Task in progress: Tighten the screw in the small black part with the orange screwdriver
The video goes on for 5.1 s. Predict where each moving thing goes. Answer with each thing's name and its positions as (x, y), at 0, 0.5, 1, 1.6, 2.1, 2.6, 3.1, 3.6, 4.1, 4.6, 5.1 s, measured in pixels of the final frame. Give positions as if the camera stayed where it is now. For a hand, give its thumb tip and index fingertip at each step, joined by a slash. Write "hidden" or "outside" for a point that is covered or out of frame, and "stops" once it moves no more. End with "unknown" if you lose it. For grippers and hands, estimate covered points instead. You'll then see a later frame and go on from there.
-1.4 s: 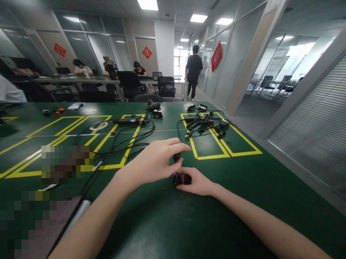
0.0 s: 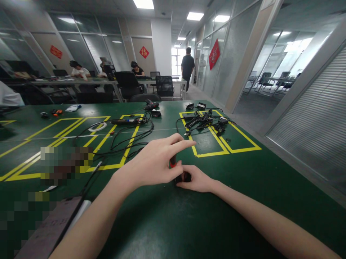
left hand: (179, 160)/(195, 145) (182, 159)/(196, 146) (179, 160)/(201, 145) (182, 160)/(193, 150) (177, 162)/(192, 152) (177, 160)/(194, 148) (181, 158)/(191, 148) (178, 160)/(195, 146) (178, 158)/(194, 148) (178, 161)/(195, 150) (181, 155)/(191, 148)

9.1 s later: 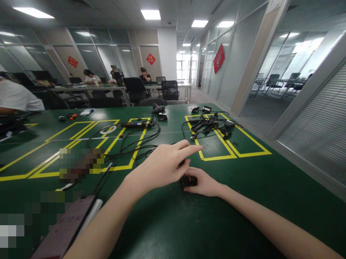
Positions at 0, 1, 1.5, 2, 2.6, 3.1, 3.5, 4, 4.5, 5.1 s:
left hand: (186, 161)/(202, 150) (185, 162)/(202, 151) (183, 162)/(202, 151) (188, 162)/(202, 150) (188, 161)/(201, 149) (187, 161)/(202, 149) (185, 162)/(202, 148) (185, 159)/(205, 142) stops

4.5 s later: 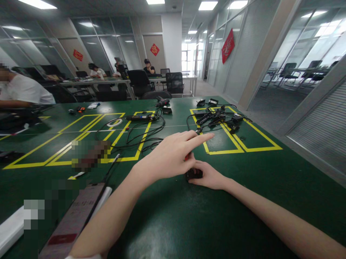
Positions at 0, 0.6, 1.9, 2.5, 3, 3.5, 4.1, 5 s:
left hand: (190, 153)/(213, 136) (191, 153)/(212, 138) (195, 153)/(204, 147) (194, 153)/(205, 147) (191, 153)/(209, 144) stops

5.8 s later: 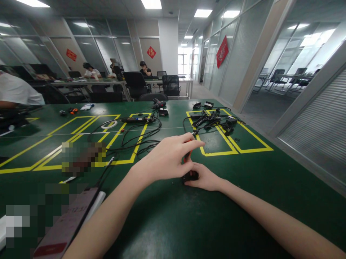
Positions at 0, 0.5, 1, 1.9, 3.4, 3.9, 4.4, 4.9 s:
left hand: (190, 157)/(204, 147) (190, 156)/(191, 153) (186, 155)/(190, 152) (187, 155)/(191, 150) (190, 156)/(189, 155) stops

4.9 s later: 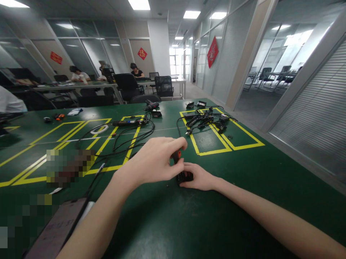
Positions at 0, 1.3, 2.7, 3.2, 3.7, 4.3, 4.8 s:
left hand: (180, 160)/(182, 156) (182, 157)/(195, 144) (179, 156)/(196, 144) (181, 159)/(197, 147) (183, 156)/(195, 142) (181, 157)/(196, 146) (181, 159)/(196, 147)

